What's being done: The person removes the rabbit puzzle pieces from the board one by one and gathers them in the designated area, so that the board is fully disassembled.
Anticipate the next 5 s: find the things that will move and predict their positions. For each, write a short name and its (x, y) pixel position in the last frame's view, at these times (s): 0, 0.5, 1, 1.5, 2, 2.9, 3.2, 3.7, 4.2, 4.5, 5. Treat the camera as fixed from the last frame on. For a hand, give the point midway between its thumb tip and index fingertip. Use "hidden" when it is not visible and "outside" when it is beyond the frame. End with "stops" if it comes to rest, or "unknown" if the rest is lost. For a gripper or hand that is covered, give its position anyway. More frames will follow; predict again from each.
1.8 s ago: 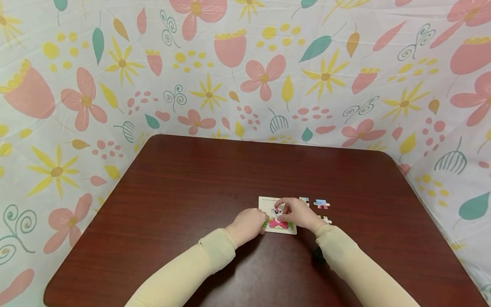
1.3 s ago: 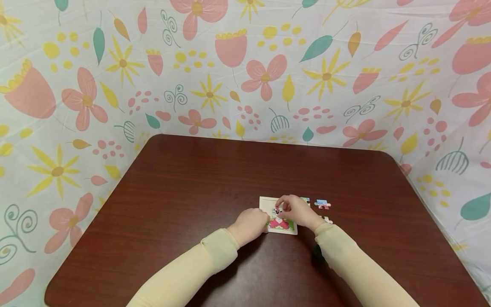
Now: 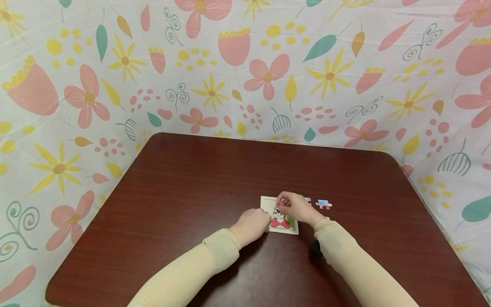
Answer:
white and pink rabbit-face puzzle piece: (279, 212) (284, 211) (303, 211) (324, 218) (343, 224) stops
right hand: (286, 207) (291, 204) (311, 203) (331, 208) (350, 215) (350, 217) (348, 216) (328, 207) (302, 206) (294, 210) (293, 213)

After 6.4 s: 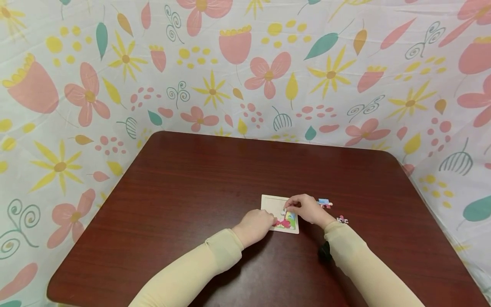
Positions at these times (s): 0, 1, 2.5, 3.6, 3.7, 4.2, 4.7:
blue, yellow and white edge puzzle piece: (290, 215) (295, 212) (340, 208) hidden hidden (341, 207) (341, 207)
right hand: (294, 209) (301, 204) (345, 203) (328, 198) (320, 198) (291, 211) (281, 220)

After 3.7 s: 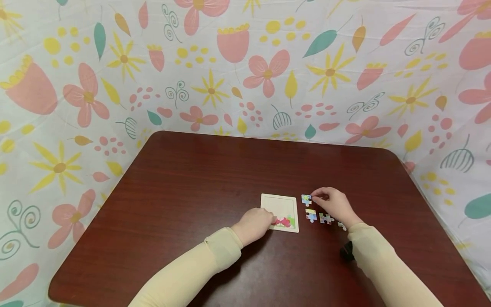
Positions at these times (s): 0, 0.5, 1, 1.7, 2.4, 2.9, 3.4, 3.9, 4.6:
mostly green corner puzzle piece: hidden hidden hidden (269, 219) (269, 219) (269, 219) (269, 220) (269, 218) (283, 216)
left hand: (277, 223) (276, 224) (272, 223) (267, 220) (268, 221) (267, 221) (267, 223) (267, 224) (266, 227)
right hand: (320, 197) (290, 210) (281, 219) (276, 217) (276, 218) (278, 214) (279, 215) (280, 215) (295, 213)

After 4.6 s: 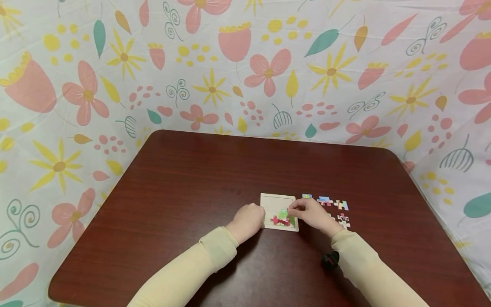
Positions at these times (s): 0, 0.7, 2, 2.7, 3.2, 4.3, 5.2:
mostly green corner puzzle piece: (284, 215) (315, 231) (314, 235) stops
right hand: (296, 212) (325, 227) (306, 214) (285, 222) (285, 222) (287, 217) (288, 218)

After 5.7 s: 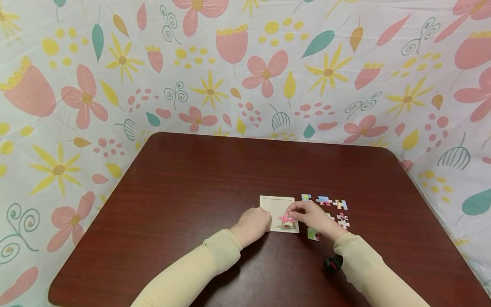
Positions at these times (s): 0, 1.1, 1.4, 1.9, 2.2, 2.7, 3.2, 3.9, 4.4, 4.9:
red edge puzzle piece: (287, 220) (334, 236) (332, 237) stops
right hand: (296, 215) (341, 230) (339, 232) (338, 232) (338, 232) (321, 221) (297, 220) (297, 220) (299, 217) (305, 215)

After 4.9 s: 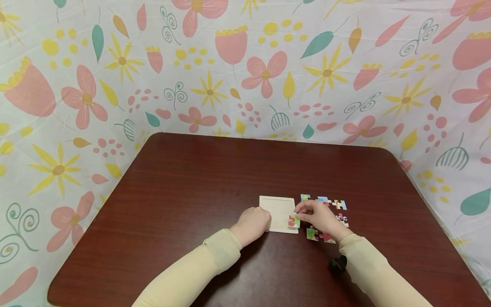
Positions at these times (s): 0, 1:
green and red corner puzzle piece: (294, 222) (344, 236)
right hand: (304, 215) (352, 229)

